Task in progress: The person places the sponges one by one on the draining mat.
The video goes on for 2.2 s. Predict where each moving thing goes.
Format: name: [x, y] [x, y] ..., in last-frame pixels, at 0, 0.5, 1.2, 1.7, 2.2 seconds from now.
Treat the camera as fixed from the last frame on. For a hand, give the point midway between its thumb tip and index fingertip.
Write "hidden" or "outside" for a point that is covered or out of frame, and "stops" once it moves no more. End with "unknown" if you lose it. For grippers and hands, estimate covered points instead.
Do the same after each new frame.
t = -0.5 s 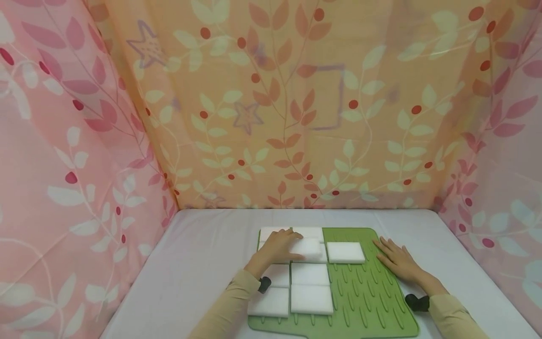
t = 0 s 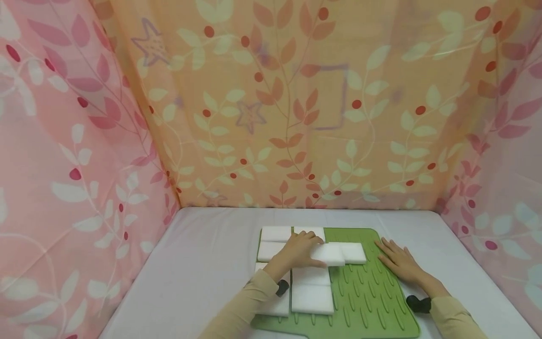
white rectangular sponge: [327, 254] [343, 265] [355, 275] stops
left hand: [325, 256] [342, 267] [354, 278] stops

